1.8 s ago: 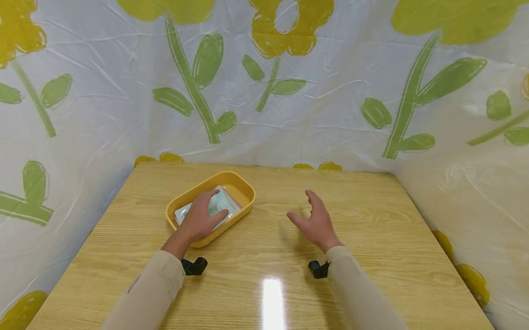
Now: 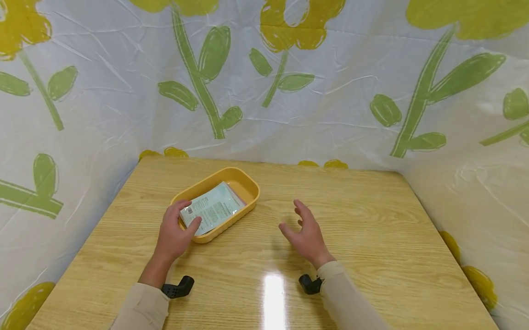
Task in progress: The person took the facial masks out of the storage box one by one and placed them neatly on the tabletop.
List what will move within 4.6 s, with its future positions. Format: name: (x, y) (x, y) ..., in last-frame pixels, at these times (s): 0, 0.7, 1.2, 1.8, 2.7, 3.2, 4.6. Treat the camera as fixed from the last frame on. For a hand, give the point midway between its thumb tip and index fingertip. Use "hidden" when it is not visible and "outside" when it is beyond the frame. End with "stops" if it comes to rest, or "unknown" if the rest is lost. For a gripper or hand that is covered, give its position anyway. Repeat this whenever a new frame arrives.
left hand: (203, 211) (196, 211) (195, 213) (195, 216) (197, 221) stops
right hand: (295, 212) (282, 210) (273, 208) (268, 206) (256, 202) (244, 202) (234, 207)

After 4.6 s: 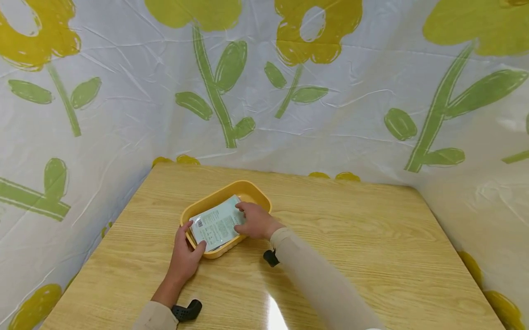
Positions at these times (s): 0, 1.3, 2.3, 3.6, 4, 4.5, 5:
mint green facial mask packet: (218, 223) (218, 223) (216, 222) (219, 216) (229, 209) (248, 199) (270, 188)
right hand: (244, 216) (243, 216) (238, 220) (246, 213) (256, 208) (272, 199) (296, 190)

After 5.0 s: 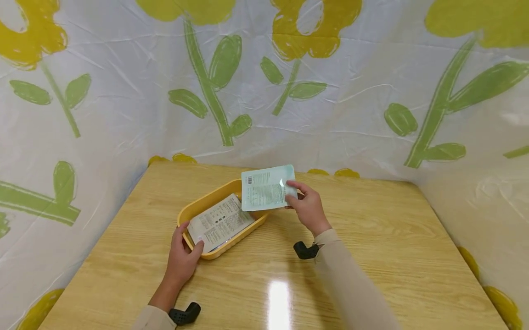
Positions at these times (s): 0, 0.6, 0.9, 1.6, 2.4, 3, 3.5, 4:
mint green facial mask packet: (268, 188) (300, 178) (305, 181) (298, 189) (297, 184) stops
right hand: (295, 189) (326, 181) (329, 183) (322, 189) (319, 189) (319, 185) stops

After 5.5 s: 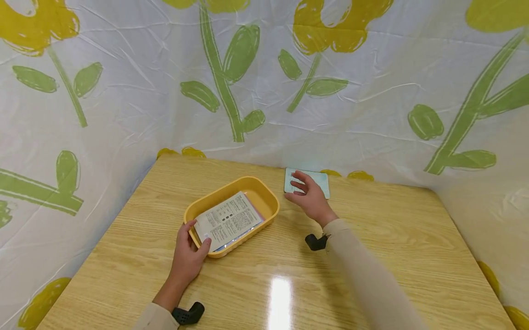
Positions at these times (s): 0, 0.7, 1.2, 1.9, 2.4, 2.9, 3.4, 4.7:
right hand: (299, 182) (265, 197) (254, 205) (252, 210) (252, 209) (252, 206) (248, 200) (240, 210)

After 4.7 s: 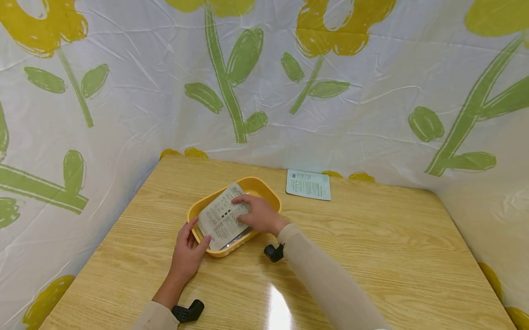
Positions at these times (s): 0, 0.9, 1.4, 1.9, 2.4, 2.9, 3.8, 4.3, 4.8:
beige facial mask packet: (226, 216) (255, 191) (289, 182) (316, 185) (314, 207) (314, 213) stops
right hand: (243, 210) (276, 190) (309, 183) (336, 187) (332, 206) (331, 213) (329, 216) stops

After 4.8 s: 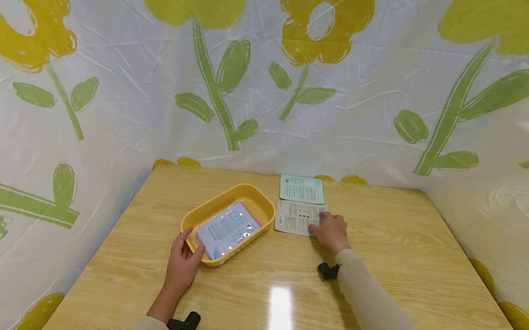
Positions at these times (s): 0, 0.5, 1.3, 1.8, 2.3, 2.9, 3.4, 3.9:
right hand: (325, 221) (326, 218) (308, 199) (269, 205) (250, 215) (250, 221) (249, 219) (242, 216)

